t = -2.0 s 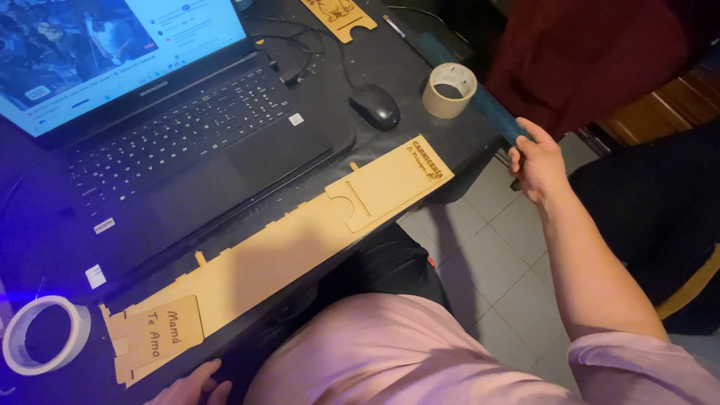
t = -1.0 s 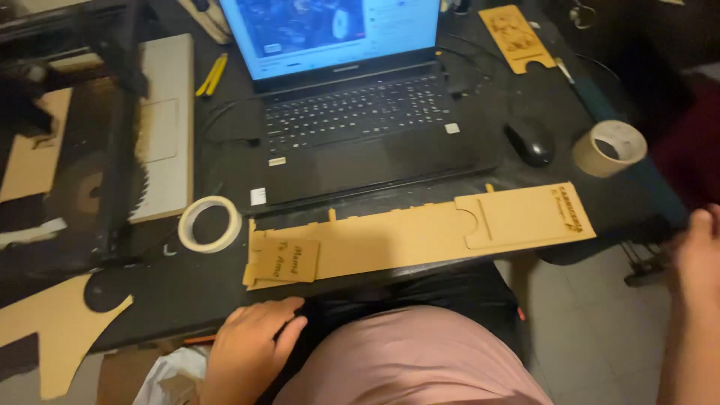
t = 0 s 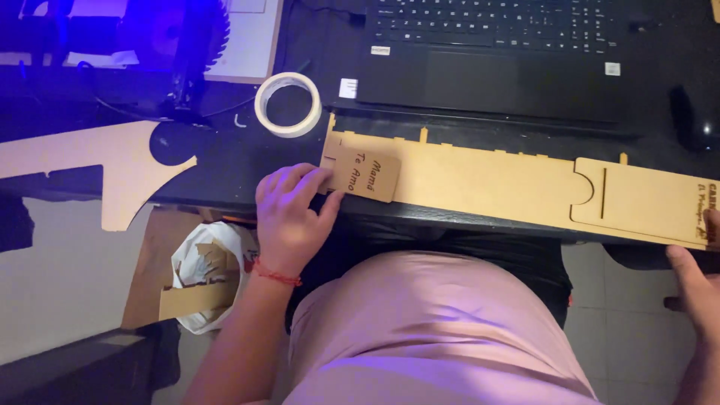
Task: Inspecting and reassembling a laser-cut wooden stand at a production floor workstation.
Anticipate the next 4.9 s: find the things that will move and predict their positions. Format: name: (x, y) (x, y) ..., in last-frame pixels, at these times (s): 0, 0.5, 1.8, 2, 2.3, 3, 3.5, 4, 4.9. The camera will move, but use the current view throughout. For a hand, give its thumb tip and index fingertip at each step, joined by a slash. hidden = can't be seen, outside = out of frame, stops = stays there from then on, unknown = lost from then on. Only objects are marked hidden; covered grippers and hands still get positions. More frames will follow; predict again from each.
wooden plaque engraved "Carnicería": (644, 201) (644, 201) (644, 203) (640, 204) (635, 206) (638, 205) (641, 204) (657, 204) outside
left hand: (339, 192)/(329, 178) (337, 190)/(330, 174) (589, 225)/(618, 163) (596, 224)/(622, 163) (589, 226)/(606, 167) (601, 223)/(593, 180) (581, 230)/(592, 177) (621, 227)/(604, 197) (585, 201)/(617, 173)
right hand: (675, 249)/(710, 212) (673, 249)/(705, 216) (713, 249)/outside (707, 248)/(716, 229) (703, 251)/(711, 234) (701, 255)/(708, 240) (705, 248)/(706, 234) outside outside

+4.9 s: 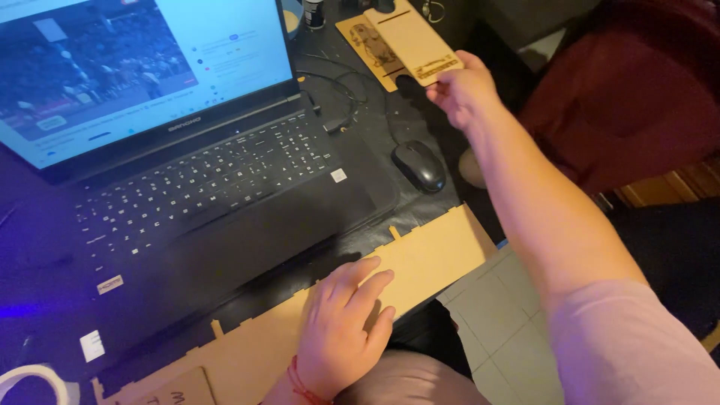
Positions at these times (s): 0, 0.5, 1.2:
wooden plaque engraved "Carnicería": (413, 40) (383, 49) (364, 65)
left hand: (386, 308)/(389, 278) (385, 309)/(392, 294) (384, 317)/(393, 313)
right hand: (443, 81)/(452, 54) (416, 80)/(440, 56) (451, 202)/(444, 179)

